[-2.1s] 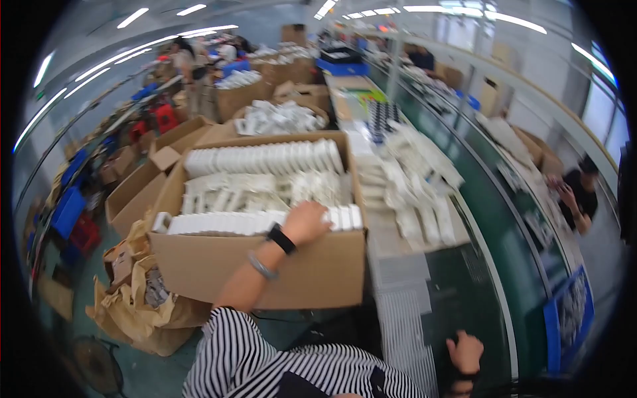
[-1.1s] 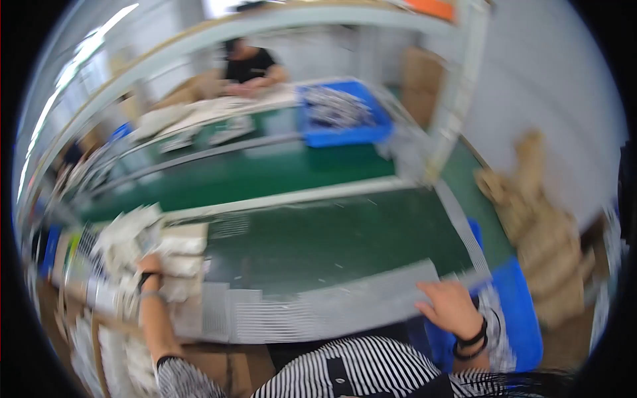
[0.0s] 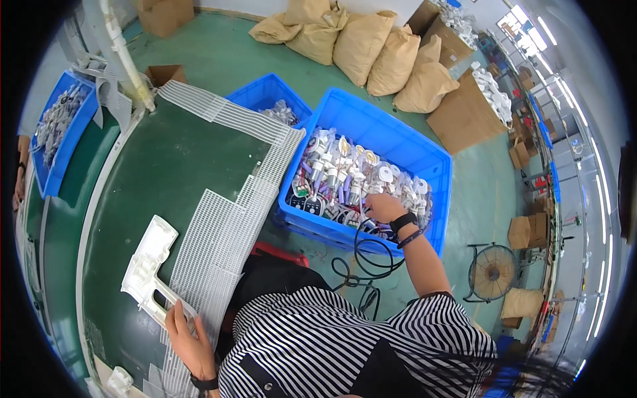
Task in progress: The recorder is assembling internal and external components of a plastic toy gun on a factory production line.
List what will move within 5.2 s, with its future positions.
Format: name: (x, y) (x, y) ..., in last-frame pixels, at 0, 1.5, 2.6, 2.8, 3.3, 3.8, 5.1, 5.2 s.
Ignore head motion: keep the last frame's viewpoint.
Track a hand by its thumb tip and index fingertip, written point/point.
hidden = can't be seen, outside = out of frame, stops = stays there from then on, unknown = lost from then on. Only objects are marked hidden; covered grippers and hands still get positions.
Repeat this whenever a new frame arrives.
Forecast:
white plastic toy gun shell half: (149, 269) (159, 283) stops
wired motor assembly with battery, tube and end caps: hidden (313, 93) (123, 393) outside (126, 393) outside outside outside
left hand: (196, 320)/(176, 301) (197, 332)/(189, 322) unknown
right hand: (366, 215)/(373, 209) (324, 63)/(304, 67) (108, 351)/(122, 356) (115, 341)/(128, 344) (144, 378)/(129, 375) (127, 377)/(88, 349) (151, 395)/(132, 393) (149, 394)/(141, 397)

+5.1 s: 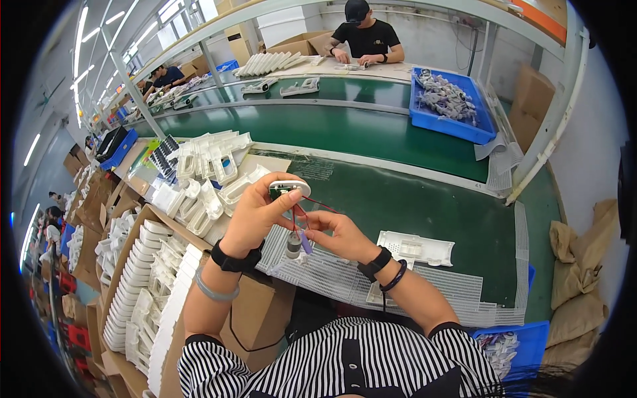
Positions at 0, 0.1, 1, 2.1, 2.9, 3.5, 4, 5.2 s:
wired motor assembly with battery, tube and end caps: (296, 235) (299, 234) (318, 241) (456, 258) (472, 252) (456, 256) (456, 258) (426, 249)
left hand: (297, 192)/(301, 184) (301, 194)/(304, 183) (295, 201)/(290, 186) (462, 202)/(465, 192) (442, 219)/(439, 216) (424, 217)/(426, 217) (418, 217)/(429, 223) (400, 254)/(399, 245)
right hand: (307, 235)/(299, 211) (310, 234)/(301, 222) (330, 225)/(311, 214) (467, 258)/(464, 220) (477, 266)/(511, 217) (461, 270)/(497, 224) (460, 273)/(498, 227) (434, 257)/(435, 241)

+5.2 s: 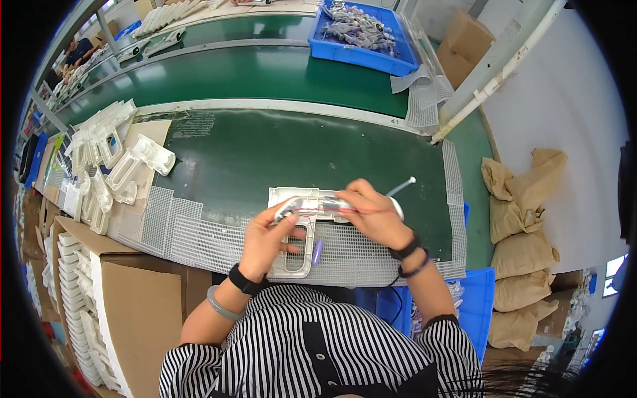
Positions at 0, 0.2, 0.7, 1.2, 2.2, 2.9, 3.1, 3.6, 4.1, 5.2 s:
white plastic toy gun shell half: (304, 221) (304, 221) (304, 221) (289, 223) (279, 221) (279, 223) (278, 223) (280, 224) (281, 220) (288, 220)
wired motor assembly with battery, tube and end caps: (331, 205) (312, 200) (294, 201) (300, 211) (298, 209) stops
left hand: (297, 216)/(298, 203) (272, 209)/(267, 194) (263, 211)/(256, 200) (262, 211)/(248, 214) (264, 193)/(254, 193) (264, 201)/(257, 195) (264, 201)/(256, 195) (265, 202)/(265, 180) (262, 205)/(261, 186) (252, 254)/(249, 244)
right hand: (344, 214)/(343, 194) (315, 210)/(311, 191) (304, 209)/(297, 194) (308, 221)/(305, 205) (308, 233)/(309, 203) stops

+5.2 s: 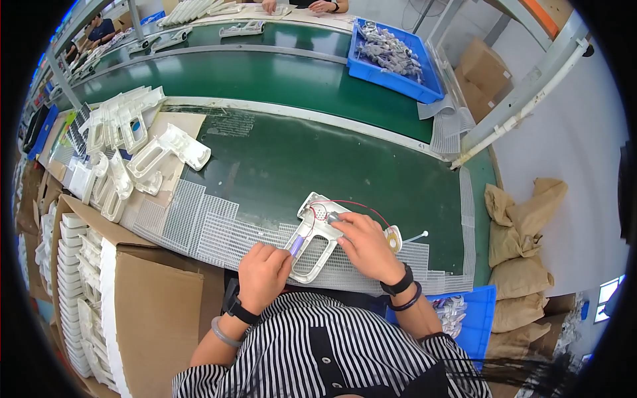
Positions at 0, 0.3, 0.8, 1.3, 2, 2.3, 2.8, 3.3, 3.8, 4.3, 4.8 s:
white plastic toy gun shell half: (320, 229) (316, 228) (314, 228) (313, 232) (328, 232) (352, 232) (349, 233) (342, 237) (324, 245) stops
wired motor assembly with battery, tube and end caps: (333, 217) (330, 213) (325, 210) (323, 211) (340, 222) (366, 225) (375, 226) (369, 242) (365, 257) (361, 265) (363, 247)
left hand: (288, 258)/(288, 249) (300, 253)/(304, 236) (298, 249)/(301, 238) (300, 260)/(304, 244) (305, 275)/(298, 235) (345, 227)/(354, 212) (366, 211)/(375, 206) (370, 233)/(387, 236) (366, 253)/(373, 252) (361, 255)/(366, 252) (362, 235)/(372, 233)
right hand: (341, 242)/(335, 224) (331, 231)/(317, 220) (320, 227)/(318, 222) (316, 230)/(316, 226) (368, 223)/(363, 212) (408, 253)/(410, 243) (374, 241)/(393, 215) (365, 276)/(365, 266) (365, 285)/(361, 275) (354, 289)/(367, 272) (351, 286)/(366, 269)

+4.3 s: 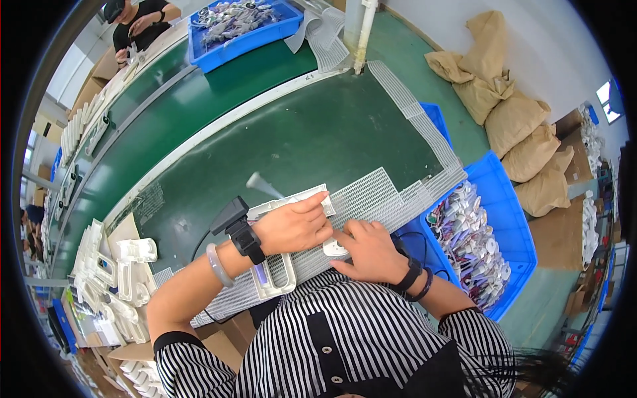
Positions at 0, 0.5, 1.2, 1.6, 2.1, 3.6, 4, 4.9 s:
white plastic toy gun shell half: (279, 249) (280, 244) (277, 243) (277, 241) (276, 239) (267, 226) stops
wired motor assembly with battery, tube and end caps: (323, 237) (315, 219) (313, 216) (315, 217) (319, 211) (299, 208) (298, 207) (292, 210)
left hand: (315, 230)/(317, 224) (304, 209)/(313, 200) (316, 207)/(315, 201) (314, 208)/(317, 196) (314, 214)/(322, 200) (317, 201)/(317, 193) (318, 201)/(319, 194) (311, 204)/(313, 191)
right hand: (335, 261)/(336, 237) (332, 259)/(335, 235) (345, 222)/(347, 201) (338, 262)/(338, 231) (336, 226)/(337, 185) (334, 210)/(328, 180) (335, 210)/(327, 182) (336, 217)/(330, 182)

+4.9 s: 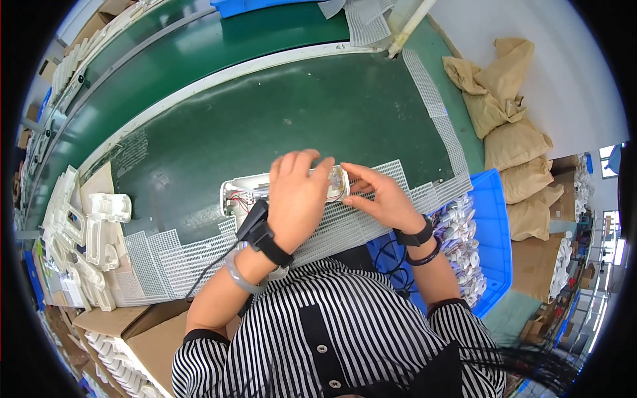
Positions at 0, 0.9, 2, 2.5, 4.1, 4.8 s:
white plastic toy gun shell half: (264, 197) (277, 206) (275, 204) (275, 206) (275, 194) (281, 194)
wired motor assembly with battery, tube and end caps: (299, 186) (274, 191) (279, 190) (280, 190) (295, 190) (296, 190)
left hand: (322, 185)/(327, 170) (259, 213)/(260, 200) (251, 189)/(254, 181) (252, 198)/(253, 195) (305, 211)/(311, 198) (295, 222)/(297, 192)
right hand: (345, 203)/(344, 164) (331, 194)/(334, 189) (331, 199)/(328, 191) (329, 191)/(329, 185) (326, 205)/(321, 192) (333, 206)/(326, 193)

